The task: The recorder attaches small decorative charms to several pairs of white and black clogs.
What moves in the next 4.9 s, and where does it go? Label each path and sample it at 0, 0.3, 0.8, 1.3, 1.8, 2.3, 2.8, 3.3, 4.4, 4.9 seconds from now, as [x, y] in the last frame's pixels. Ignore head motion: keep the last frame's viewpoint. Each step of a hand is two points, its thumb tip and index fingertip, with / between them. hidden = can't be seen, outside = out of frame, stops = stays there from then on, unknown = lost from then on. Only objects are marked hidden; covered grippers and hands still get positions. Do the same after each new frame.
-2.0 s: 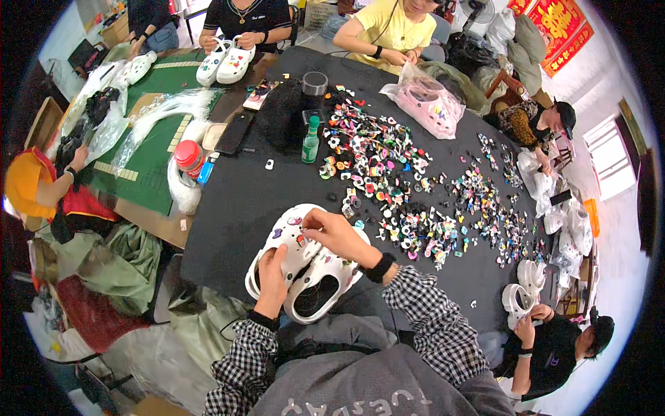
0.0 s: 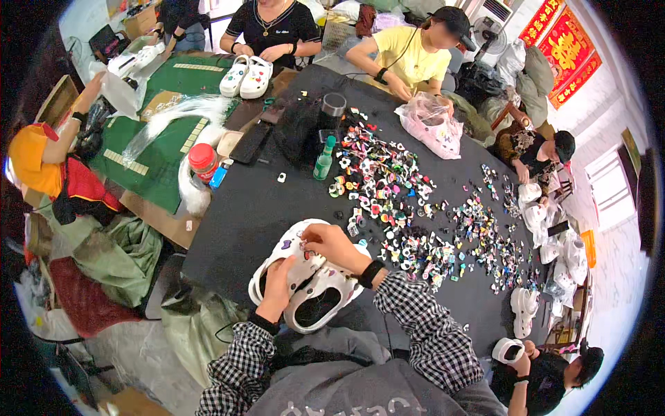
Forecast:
pair of white clogs with charms: [308, 276] [311, 276] [313, 278] [318, 281] [319, 285] [312, 277] [309, 273] [308, 270] [314, 268] [220, 192]
left hand: [291, 257]/[299, 257] [295, 258]/[302, 257] [296, 259]/[303, 260] [299, 262]/[305, 260] [300, 262]/[306, 258] [295, 259]/[303, 258] [294, 279]/[290, 262] [291, 306]/[291, 291] [242, 308]/[245, 294] [220, 311]/[230, 304]
right hand: [306, 245]/[306, 241] [305, 247]/[305, 242] [306, 244]/[282, 219] [309, 252]/[297, 234] [307, 253]/[296, 233] [310, 250]/[304, 228] [333, 290]/[330, 275] [302, 311]/[300, 301] [323, 296]/[321, 281] [126, 20]/[126, 40]

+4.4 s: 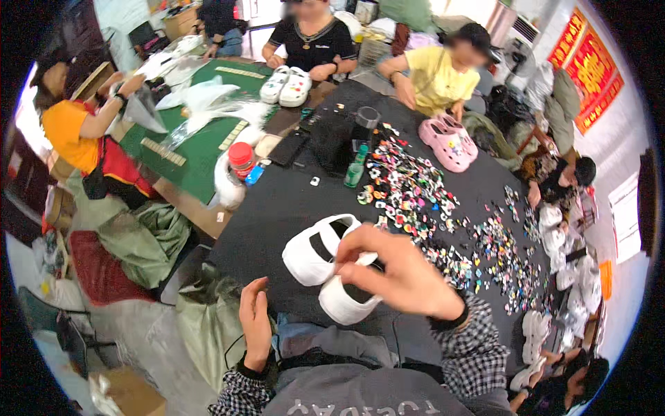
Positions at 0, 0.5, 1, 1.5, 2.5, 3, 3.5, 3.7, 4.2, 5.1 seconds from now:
pair of white clogs with charms: [335, 268] [253, 188] [209, 111] [203, 135] stops
left hand: [262, 293]/[266, 282] [240, 297]/[250, 292] [208, 294]/[216, 290] [239, 278]/[248, 274] [326, 355]/[330, 350] [262, 340]/[262, 339] [241, 328]/[237, 328] [235, 327]/[232, 326] [152, 342]/[145, 336] [239, 360]/[232, 352]
right hand: [342, 271]/[342, 259] [192, 22]/[190, 38] [183, 116]/[187, 100] [318, 228]/[305, 209] [446, 351]/[449, 342] [333, 330]/[337, 309] [342, 324]/[341, 299] [346, 319]/[344, 299] [345, 310]/[340, 292] [350, 314]/[359, 291]

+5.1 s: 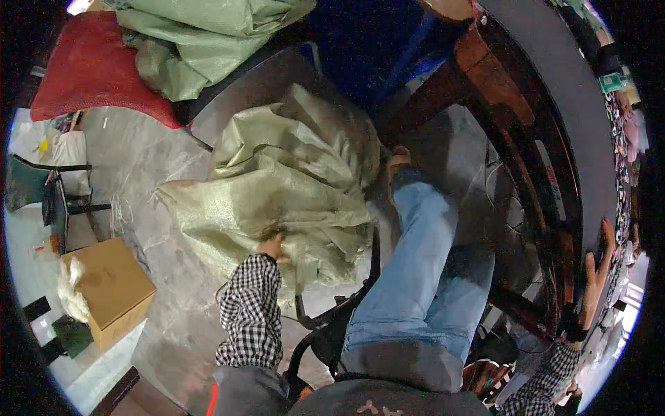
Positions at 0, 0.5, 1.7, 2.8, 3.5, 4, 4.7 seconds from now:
green woven sack: [283, 192] [272, 214] [297, 233] [308, 213] [307, 195] [333, 279] [387, 174]
white clogs in a clear plastic bag: hidden [321, 223] [321, 223] [321, 223] [319, 231] [452, 244] [615, 161]
left hand: [283, 255]/[274, 239] [251, 313]/[255, 304] [211, 307]/[211, 297] [260, 242]/[255, 247] [296, 232]/[291, 234] [337, 203]/[321, 214] [612, 138]/[626, 118]
right hand: [588, 252]/[606, 223] [403, 279]/[389, 252] [317, 322]/[317, 320] [312, 331]/[311, 307] [339, 322]/[331, 304] [340, 328]/[328, 309] [333, 325]/[325, 307]

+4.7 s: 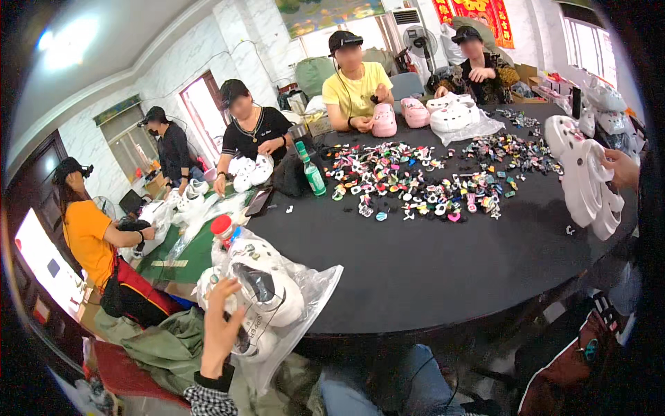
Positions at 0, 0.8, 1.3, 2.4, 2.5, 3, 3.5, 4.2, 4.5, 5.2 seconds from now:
green woven sack: [281, 387] [279, 372] [284, 410] outside outside outside [288, 412] [275, 397] stops
left hand: [242, 310]/[238, 288] [269, 314]/[272, 287] [225, 378]/[216, 365] outside outside outside [318, 415]/outside [307, 333]/[309, 334] [271, 344]/[273, 345] outside

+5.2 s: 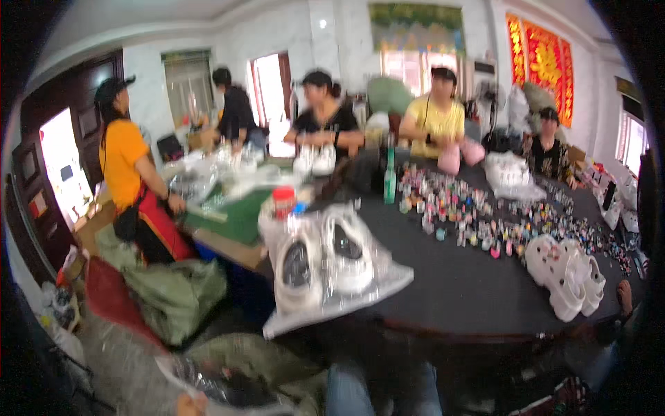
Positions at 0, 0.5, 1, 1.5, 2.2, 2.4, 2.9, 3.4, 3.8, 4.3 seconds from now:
white clogs in a clear plastic bag: [327, 265] [327, 265] [327, 265] [327, 265] [320, 253] [315, 260] [311, 255] [297, 263] stops
black clogs in a clear plastic bag: [223, 390] [199, 397] [227, 388] [444, 245] [405, 229] [391, 181] [397, 161] [394, 148] [397, 112] [434, 102]
left hand: [192, 374]/[195, 376] [121, 403]/[125, 390] outside/[115, 385] [293, 295]/[276, 259] [282, 246]/[279, 227] [282, 247]/[279, 231] [324, 237]/[312, 222] [346, 240]/[341, 246] [336, 257]/[319, 260] [326, 247]/[318, 245]
right hand: outside [308, 404]/outside [354, 403]/[334, 352] [500, 285]/[518, 248] [498, 234]/[481, 250] [483, 210]/[468, 226] [433, 185]/[419, 198] [397, 205]/[386, 216] [437, 254]/[429, 263] [450, 247]/[441, 250]

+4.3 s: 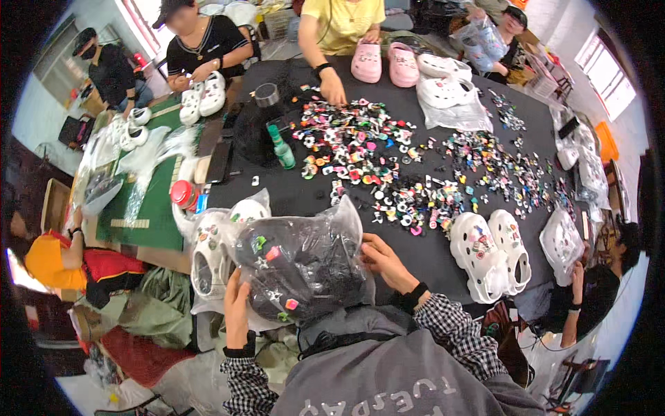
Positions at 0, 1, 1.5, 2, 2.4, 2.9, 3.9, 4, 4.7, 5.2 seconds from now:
black clogs in a clear plastic bag: [301, 265] [360, 220] [360, 214] [364, 216] [366, 214] [365, 213] [368, 206] [368, 207] [364, 206] [368, 214]
left hand: [247, 284]/[239, 269] [337, 204]/[339, 181] [335, 292]/[336, 288] [345, 292]/[342, 300] [338, 295]/[333, 302] [328, 288]/[322, 293] [372, 273]/[382, 255] [374, 268]/[379, 257] [388, 263]/[388, 261] [326, 257]/[328, 248]
right hand: [364, 245]/[357, 238] [390, 265]/[384, 261] [414, 249]/[403, 249] [348, 297]/[345, 297] [345, 298]/[341, 298] [433, 243]/[429, 244] [445, 242]/[441, 244] [445, 245]/[442, 247] [384, 246]/[387, 225] [393, 234]/[396, 213]

